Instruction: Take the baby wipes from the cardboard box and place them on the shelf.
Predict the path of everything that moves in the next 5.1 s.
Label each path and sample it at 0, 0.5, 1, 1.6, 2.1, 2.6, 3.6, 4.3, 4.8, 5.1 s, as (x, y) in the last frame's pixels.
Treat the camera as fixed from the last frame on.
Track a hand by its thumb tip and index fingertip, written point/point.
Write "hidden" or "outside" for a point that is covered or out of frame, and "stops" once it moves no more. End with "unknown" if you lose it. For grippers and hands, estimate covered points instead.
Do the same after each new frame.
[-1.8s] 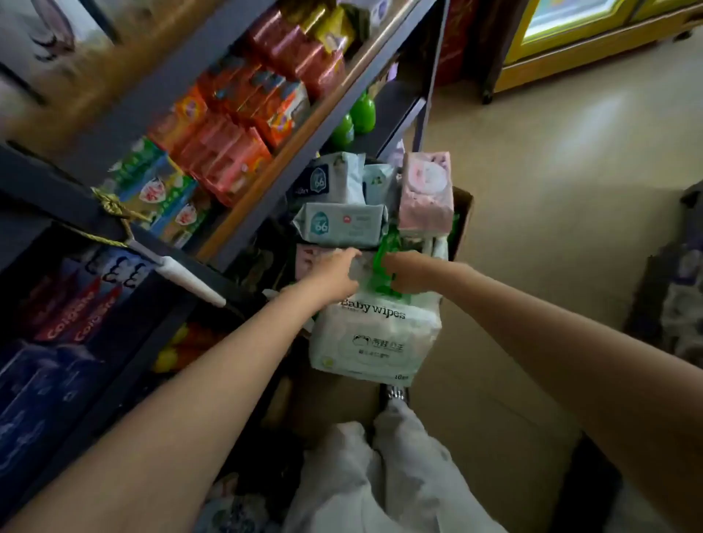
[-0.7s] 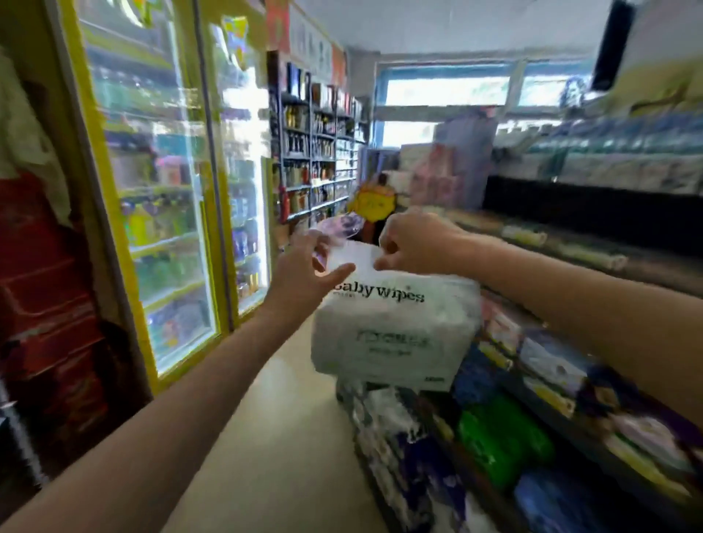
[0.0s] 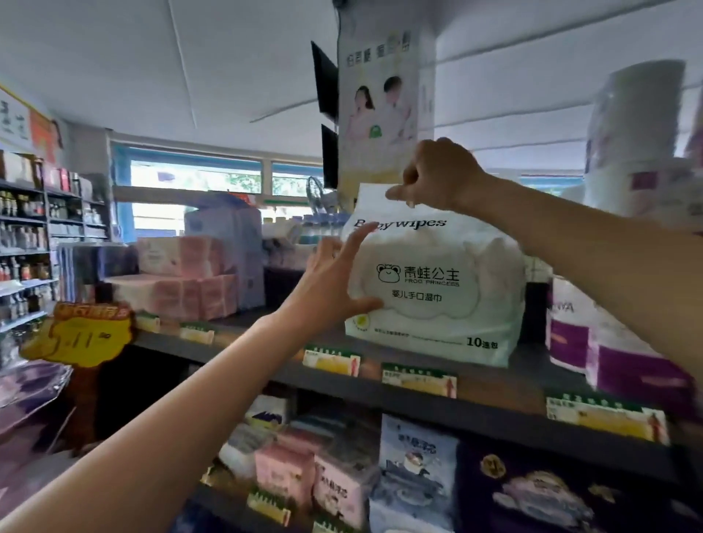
large white baby wipes bag: (434, 280) (472, 293) (474, 297) (446, 293) stops
pink wipes pack: hidden hidden hidden hidden hidden hidden hidden (207, 318) (247, 277) (298, 270)
left hand: (386, 303)/(378, 219) (432, 299)/(438, 244) (432, 290)/(446, 258) (434, 282)/(442, 265) unknown
right hand: (385, 193)/(410, 202) (438, 241)/(453, 232) (453, 256)/(466, 248) (461, 272)/(465, 252) unknown

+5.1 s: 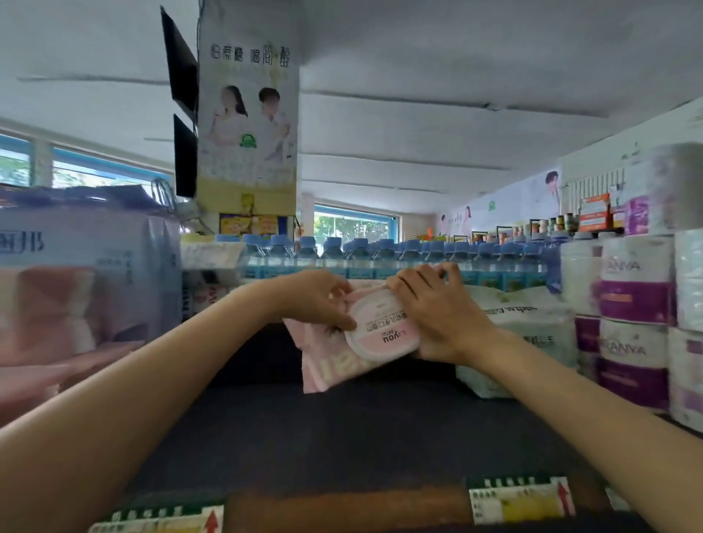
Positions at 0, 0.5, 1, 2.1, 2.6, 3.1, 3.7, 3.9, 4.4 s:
pink wipes pack: (362, 333) (362, 290) (359, 303) (333, 381) (236, 360) (234, 378) stops
left hand: (361, 325)/(359, 299) (383, 316)/(359, 241) (300, 283)/(379, 288) (328, 378)/(315, 333) (197, 347)/(213, 329) (231, 326)/(246, 317) outside unknown
right hand: (404, 355)/(404, 295) (366, 312)/(374, 253) (378, 334)/(374, 253) (357, 386)/(308, 328) (246, 413)/(232, 351) (312, 345)/(304, 323) unknown

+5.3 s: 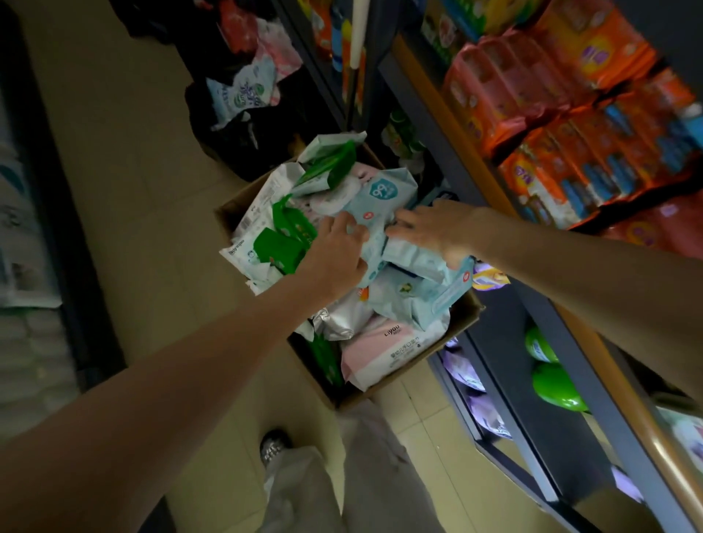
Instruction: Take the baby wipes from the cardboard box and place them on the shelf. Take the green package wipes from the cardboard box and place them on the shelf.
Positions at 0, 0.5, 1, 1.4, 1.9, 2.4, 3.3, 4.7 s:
light blue wipes pack: (423, 253) (426, 238) (299, 306) hidden hidden hidden hidden hidden
left hand: (359, 258)/(363, 231) (350, 284)/(362, 236) (257, 287)/(245, 199) unknown
right hand: (457, 260)/(387, 227) (467, 268)/(446, 267) (232, 225)/(225, 228) unknown

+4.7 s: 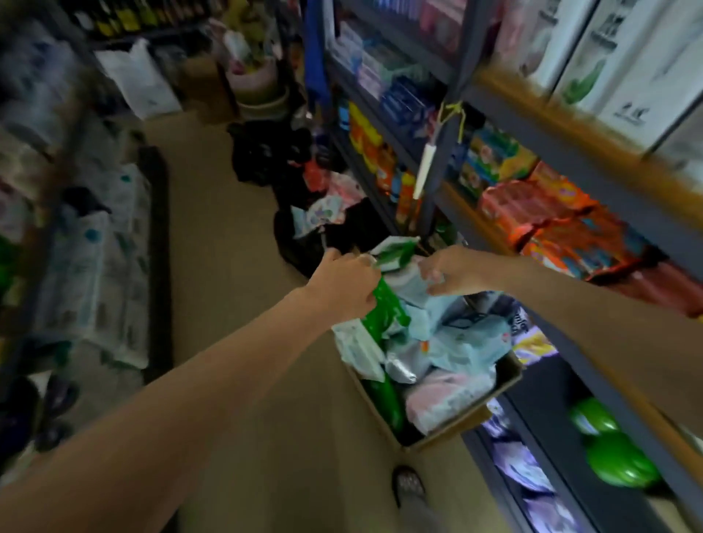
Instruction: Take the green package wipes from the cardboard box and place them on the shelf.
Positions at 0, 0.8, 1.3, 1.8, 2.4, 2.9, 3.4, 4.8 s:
small green wipes packet: (393, 255) (394, 255) (387, 242) (295, 255) (321, 262) (33, 110) hidden hidden
small green wipes packet: (390, 306) (390, 306) (390, 306) (390, 306) (378, 254) (141, 75) hidden hidden
left hand: (374, 288)/(368, 280) (360, 295)/(361, 268) (375, 240)/(353, 214) (290, 252)/(280, 246) (310, 262)/(306, 255) (25, 141)/(36, 126) unknown
right hand: (426, 290)/(427, 281) (387, 269)/(383, 253) (386, 206)/(387, 210) (349, 247)/(359, 251) (371, 247)/(378, 221) (163, 37)/(128, 50) unknown

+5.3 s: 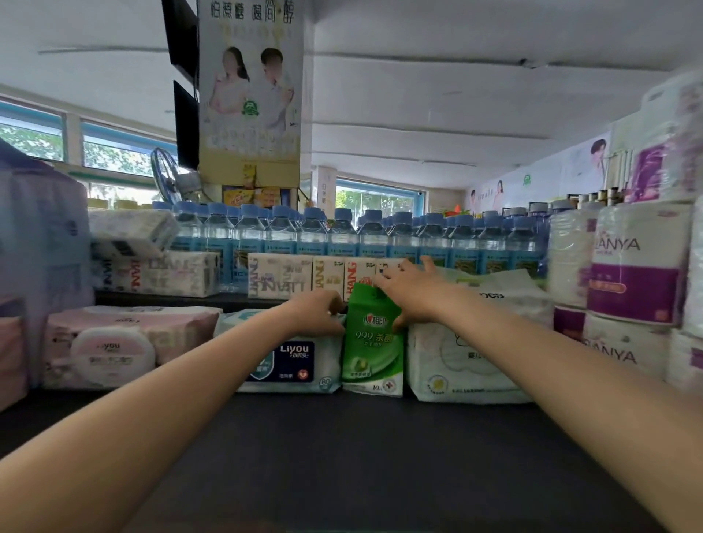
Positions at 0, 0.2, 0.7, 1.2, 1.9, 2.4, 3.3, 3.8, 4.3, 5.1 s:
small green wipes packet: (373, 339) (375, 339) (346, 349) stops
light blue wipes pack: hidden hidden hidden hidden hidden hidden hidden (174, 246) (208, 239) (317, 178)
left hand: (346, 325)/(344, 305) (341, 330)/(347, 309) (512, 419)/(523, 396) unknown
right hand: (384, 326)/(368, 280) (386, 309)/(366, 276) (553, 431)/(546, 377) unknown

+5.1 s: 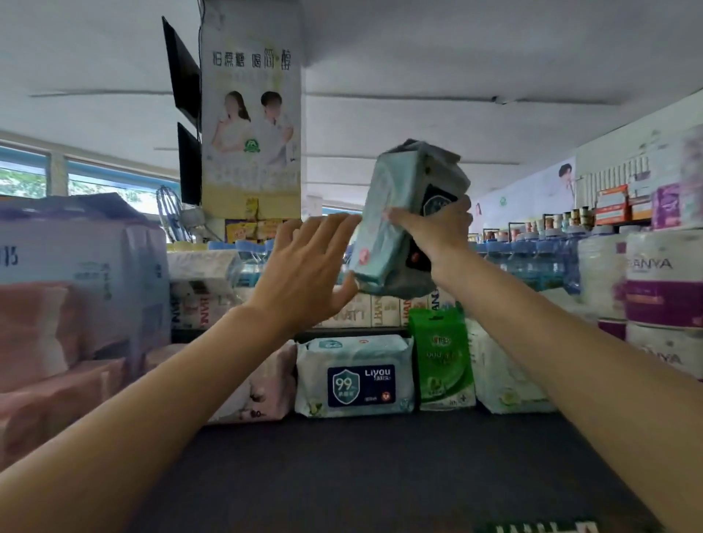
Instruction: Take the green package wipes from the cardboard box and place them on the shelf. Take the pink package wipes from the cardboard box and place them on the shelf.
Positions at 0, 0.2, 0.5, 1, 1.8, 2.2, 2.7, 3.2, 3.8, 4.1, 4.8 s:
light blue wipes pack: (409, 220) (361, 250) (342, 310) (350, 313) hidden hidden hidden hidden hidden hidden hidden
left hand: (356, 272)/(345, 225) (310, 270)/(304, 216) (298, 315)/(326, 265) (324, 333)/(328, 281) unknown
right hand: (375, 208)/(433, 201) (353, 295)/(351, 204) (350, 336)/(323, 276) (393, 335)/(373, 275) unknown

